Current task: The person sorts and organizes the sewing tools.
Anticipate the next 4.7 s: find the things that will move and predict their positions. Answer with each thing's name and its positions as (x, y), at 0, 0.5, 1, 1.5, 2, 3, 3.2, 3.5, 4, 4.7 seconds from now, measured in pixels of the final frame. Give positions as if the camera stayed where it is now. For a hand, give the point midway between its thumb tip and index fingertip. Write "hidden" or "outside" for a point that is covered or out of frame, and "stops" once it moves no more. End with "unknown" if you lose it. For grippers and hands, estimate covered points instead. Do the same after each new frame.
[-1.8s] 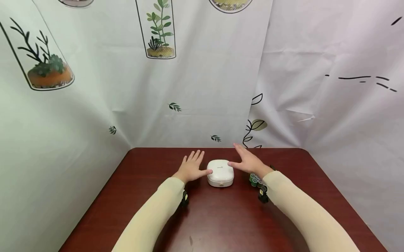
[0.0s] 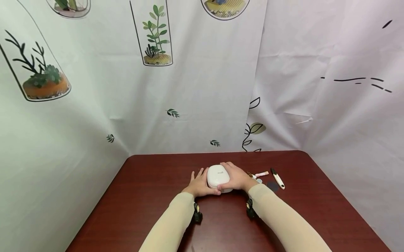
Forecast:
right hand: (216, 176) (216, 176) (216, 174) (217, 173) (217, 168) (221, 158) (224, 154) (225, 148) (228, 145) (234, 147)

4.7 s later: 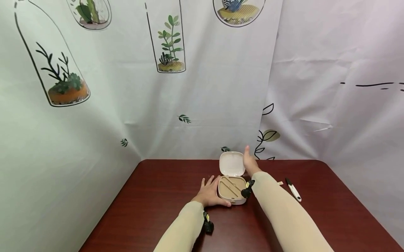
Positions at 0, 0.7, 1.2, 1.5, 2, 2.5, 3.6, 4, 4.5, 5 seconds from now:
tan divided tray: (232, 188) (232, 188) (232, 188) (232, 188) (232, 188) (232, 188) (234, 187) (227, 183) (214, 180) (203, 184)
left hand: (224, 192) (224, 191) (223, 191) (224, 191) (219, 183) (229, 183) (232, 191) (225, 187) (211, 184) (201, 189)
right hand: (246, 154) (243, 171) (237, 187) (234, 192) stops

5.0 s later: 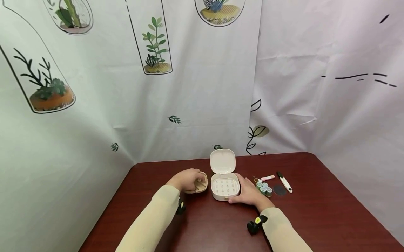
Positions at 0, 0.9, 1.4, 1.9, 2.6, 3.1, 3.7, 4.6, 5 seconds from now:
right hand: (228, 189) (228, 189) (227, 189) (228, 189) (230, 189) (231, 188) (248, 174) (258, 187) (257, 184)

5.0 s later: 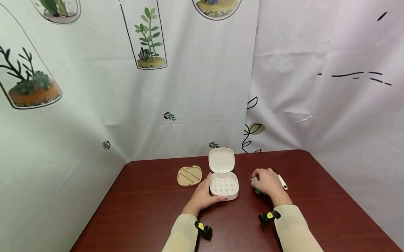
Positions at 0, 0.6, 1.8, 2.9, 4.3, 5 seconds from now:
light green thread spool: (255, 181) (248, 173) (219, 174) (215, 178) stops
right hand: (253, 182) (244, 174) (214, 175) (212, 179) (246, 169) (263, 183)

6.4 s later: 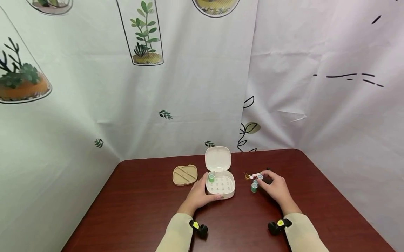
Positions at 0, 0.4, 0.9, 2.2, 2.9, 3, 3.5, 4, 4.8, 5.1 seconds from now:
dark green thread spool: (259, 178) (243, 174) (223, 173) (217, 177) stops
right hand: (257, 180) (240, 175) (220, 174) (214, 179) stops

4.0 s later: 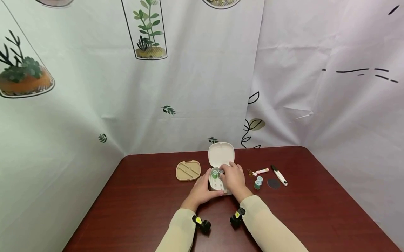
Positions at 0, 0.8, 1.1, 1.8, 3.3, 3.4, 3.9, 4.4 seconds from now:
right hand: (217, 174) (217, 173) (217, 173) (217, 174) (257, 171) (259, 173) (257, 180) (258, 179)

